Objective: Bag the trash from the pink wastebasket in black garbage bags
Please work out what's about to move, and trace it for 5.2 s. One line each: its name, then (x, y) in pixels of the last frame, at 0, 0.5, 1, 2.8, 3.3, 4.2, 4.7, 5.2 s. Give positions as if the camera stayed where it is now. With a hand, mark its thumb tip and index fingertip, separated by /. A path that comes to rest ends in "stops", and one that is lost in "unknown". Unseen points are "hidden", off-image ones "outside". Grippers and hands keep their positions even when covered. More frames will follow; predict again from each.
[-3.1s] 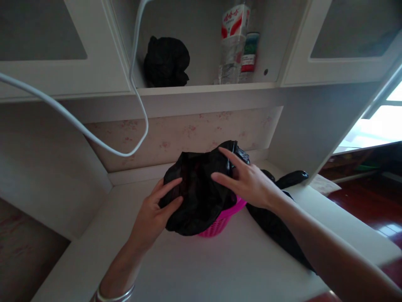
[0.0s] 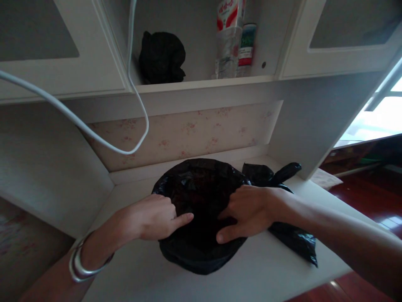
empty black garbage bag: (201, 214) (201, 207) (199, 213) (186, 227) (182, 226) (179, 225) (178, 229) (178, 225)
left hand: (197, 214)/(175, 228) (209, 300)/(201, 259) (155, 243)/(171, 258) (140, 270)/(175, 265) (195, 301)/(211, 263) (175, 284)/(187, 290) (155, 298)/(183, 258) (131, 265)/(160, 276)
right hand: (214, 240)/(227, 229) (216, 294)/(204, 240) outside/(197, 248) unknown

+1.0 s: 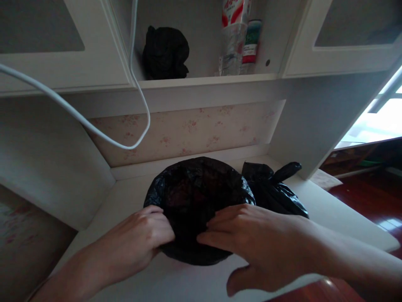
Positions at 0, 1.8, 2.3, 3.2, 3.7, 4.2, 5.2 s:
empty black garbage bag: (199, 208) (186, 222) (182, 221) (179, 220) (178, 223) (178, 220) (182, 212)
left hand: (156, 236)/(171, 251) (141, 261)/(175, 258) (194, 291)/(210, 256) (175, 275)/(186, 281) (155, 288)/(182, 251) (132, 257)/(160, 268) (142, 243)/(164, 249)

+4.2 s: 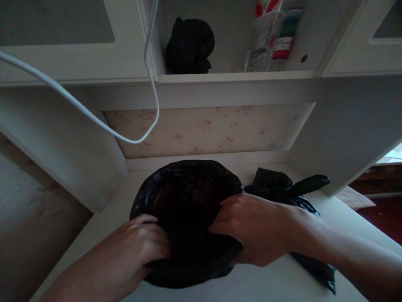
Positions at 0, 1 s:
left hand: (142, 250)/(167, 266) (151, 238)/(172, 247)
right hand: (230, 266)/(221, 244) (228, 250)/(226, 232)

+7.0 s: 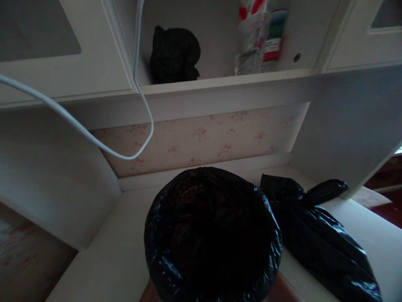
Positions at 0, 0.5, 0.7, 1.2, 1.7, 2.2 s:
pink plastic wastebasket: hidden (213, 246) (214, 248) outside stops
empty black garbage bag: hidden (212, 240) (211, 239) (215, 246) (213, 220) (215, 206)

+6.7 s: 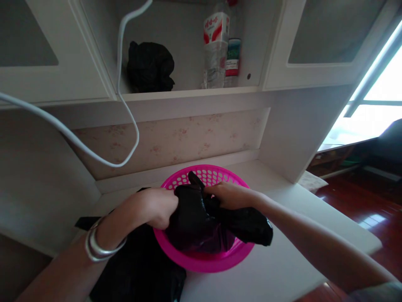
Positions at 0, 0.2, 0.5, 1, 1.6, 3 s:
black garbage bag with trash: (206, 220) (205, 220) (207, 223) (202, 216) (201, 219) (200, 206)
right hand: (218, 205)/(205, 204) (218, 202)/(202, 199) (218, 203)/(209, 203) (228, 202)/(231, 206) (229, 209)/(222, 206) (255, 200)/(253, 188)

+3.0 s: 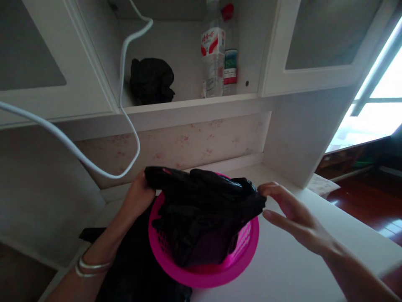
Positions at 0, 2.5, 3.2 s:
black garbage bag with trash: (202, 214) (203, 255) (190, 247)
left hand: (156, 175)/(160, 171) (160, 288)/(166, 293) (155, 265)/(160, 245)
right hand: (260, 208)/(258, 194) outside/(242, 280) (240, 266)/(223, 258)

